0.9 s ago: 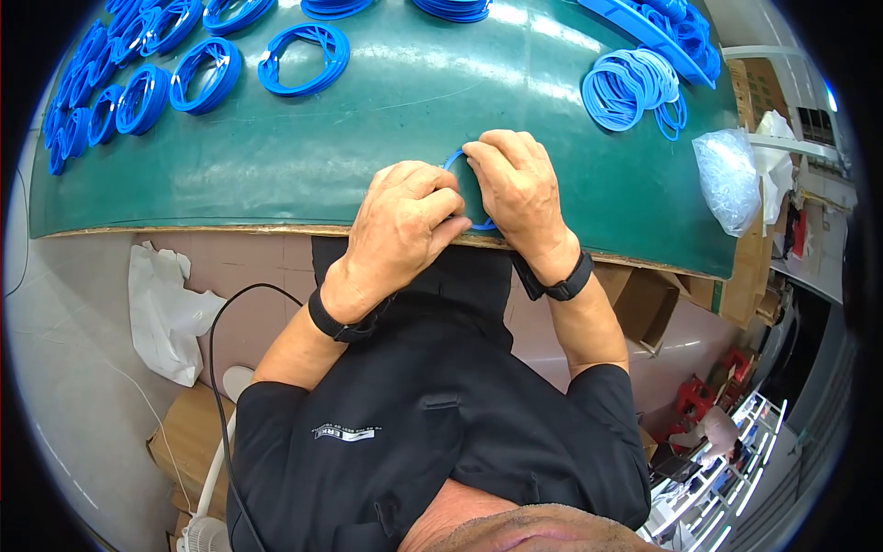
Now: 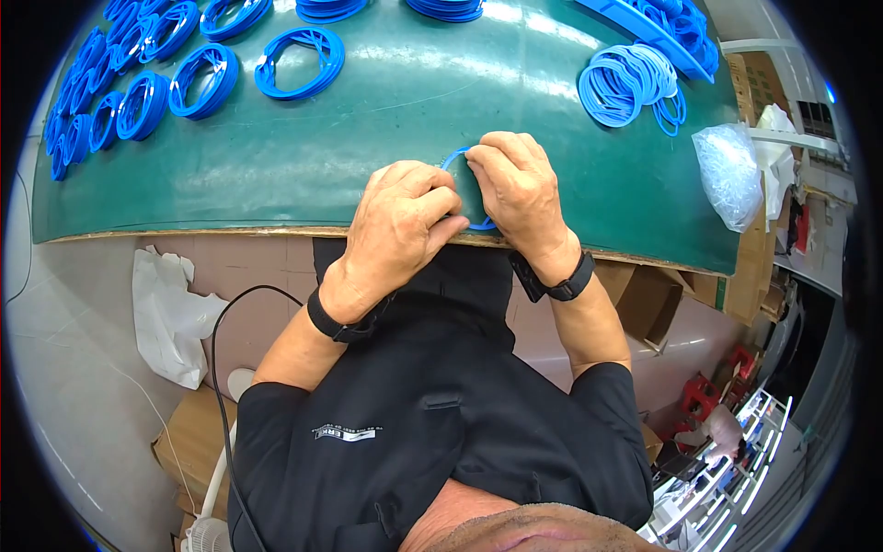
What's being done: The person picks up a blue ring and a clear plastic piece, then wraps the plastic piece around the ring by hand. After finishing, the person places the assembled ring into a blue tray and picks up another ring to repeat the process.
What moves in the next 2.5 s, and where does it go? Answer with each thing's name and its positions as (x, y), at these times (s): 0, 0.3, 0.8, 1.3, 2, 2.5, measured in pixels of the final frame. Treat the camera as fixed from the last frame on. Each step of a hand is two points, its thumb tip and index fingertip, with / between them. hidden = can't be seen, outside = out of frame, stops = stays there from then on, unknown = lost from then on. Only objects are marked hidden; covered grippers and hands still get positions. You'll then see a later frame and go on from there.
thin clear plastic piece: hidden hidden hidden (458, 156) (463, 165) (465, 177)
right hand: (476, 165)/(472, 153) (472, 158)/(471, 148) (472, 156)/(470, 150) (475, 156)/(473, 152) (486, 169)/(484, 163) (491, 185)/(488, 181)

